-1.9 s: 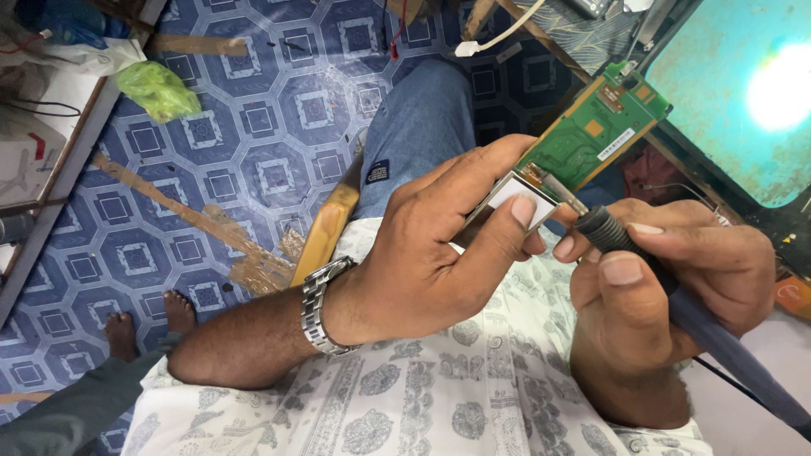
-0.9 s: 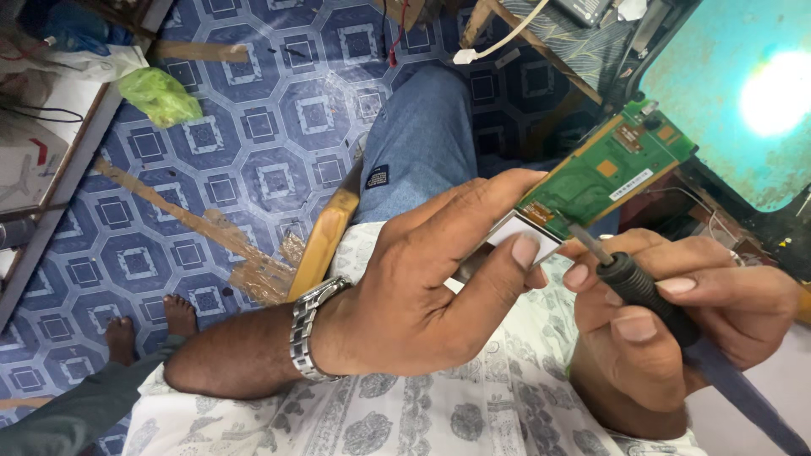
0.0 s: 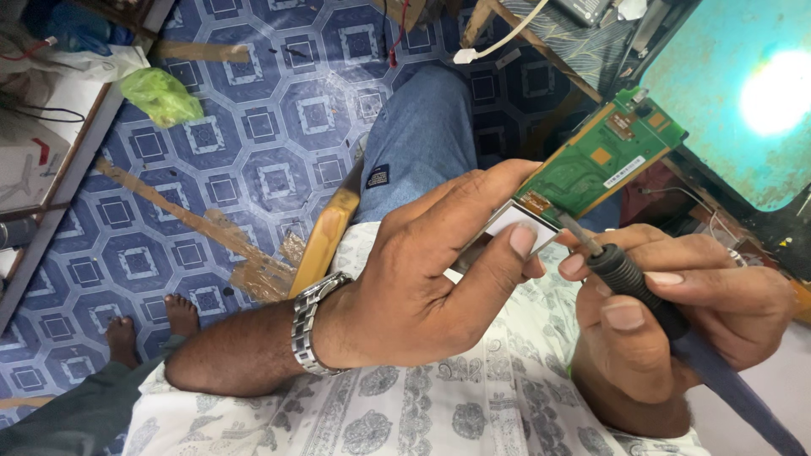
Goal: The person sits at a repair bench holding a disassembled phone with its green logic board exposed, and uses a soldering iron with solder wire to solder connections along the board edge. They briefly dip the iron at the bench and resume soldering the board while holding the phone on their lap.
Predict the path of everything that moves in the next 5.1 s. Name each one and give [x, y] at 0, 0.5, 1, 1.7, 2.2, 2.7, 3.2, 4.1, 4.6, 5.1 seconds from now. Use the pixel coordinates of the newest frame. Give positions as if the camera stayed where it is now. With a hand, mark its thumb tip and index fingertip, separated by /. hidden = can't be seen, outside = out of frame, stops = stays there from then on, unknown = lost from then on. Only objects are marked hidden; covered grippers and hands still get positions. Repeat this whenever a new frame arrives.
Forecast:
right hand: [630, 295]/[673, 277] [626, 293]/[672, 276] [625, 289]/[671, 272] [626, 292]/[676, 273] [629, 292]/[680, 273] [632, 284]/[677, 264] [628, 285]/[674, 263] [623, 287]/[673, 257] [621, 294]/[674, 268] [616, 292]/[679, 273]

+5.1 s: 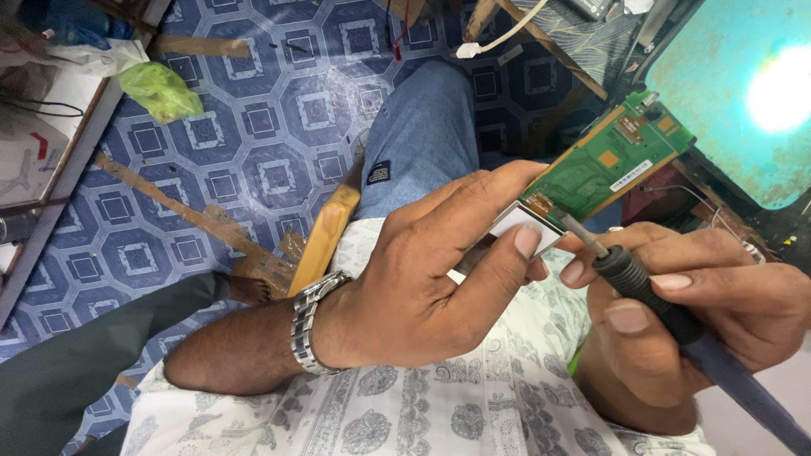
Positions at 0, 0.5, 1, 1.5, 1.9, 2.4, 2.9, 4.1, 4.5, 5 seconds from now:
disassembled phone with green circuit board: [584, 177] [586, 176] [586, 175] [585, 175] [585, 176] [584, 177] [586, 181] [585, 182] [584, 183] [631, 238]
soldering iron with blue handle and black grip: [677, 319] [672, 317] [674, 314] [675, 311] [671, 313] [676, 317] [680, 323] [686, 324] [746, 280] [732, 290]
left hand: [529, 236]/[556, 165] [531, 237]/[556, 162] [533, 232]/[557, 162] [531, 234]/[557, 162] [530, 237]/[555, 163] [530, 235]/[553, 164] [532, 239]/[556, 165] [532, 241]/[556, 167] [529, 242]/[552, 167] [548, 299]/[584, 216]
right hand: [620, 288]/[684, 269] [621, 283]/[682, 265] [620, 284]/[684, 263] [622, 283]/[686, 264] [619, 283]/[680, 262] [627, 287]/[683, 266] [634, 293]/[683, 276] [647, 301]/[692, 281] [744, 300]/[745, 251] [739, 252]/[683, 240]

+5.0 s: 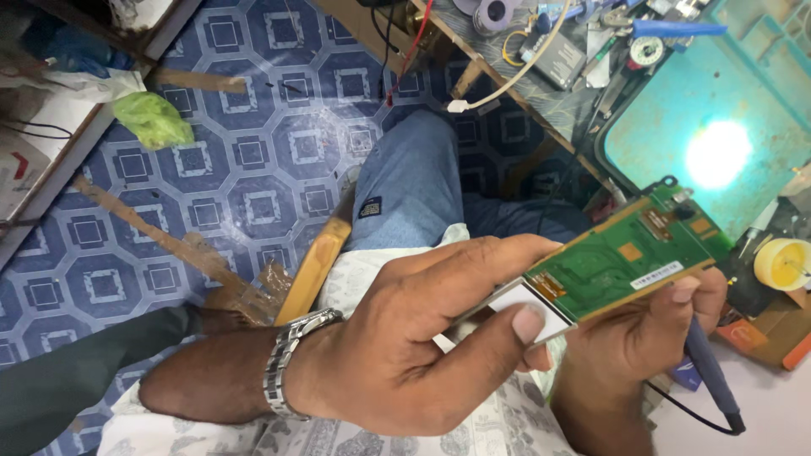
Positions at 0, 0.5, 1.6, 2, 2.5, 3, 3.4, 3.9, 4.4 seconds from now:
disassembled phone with green circuit board: [596, 270] [605, 270] [590, 252] [575, 224] [569, 218] [573, 223] [575, 227] stops
soldering iron with blue handle and black grip: [684, 323] [693, 326] [686, 313] [716, 382] [667, 364] [665, 360] [661, 367] [654, 367] [655, 365]
left hand: [528, 322]/[558, 250] [530, 321]/[568, 247] [524, 302]/[555, 231] [517, 276]/[543, 210] [518, 274]/[539, 202] [522, 276]/[544, 204] [524, 280]/[544, 205] stops
right hand: [688, 289]/[642, 278] [680, 292]/[654, 278] [761, 339]/[698, 290] [693, 390]/[739, 355] [628, 341]/[671, 313] [628, 336]/[656, 294] [606, 343]/[670, 325] stops

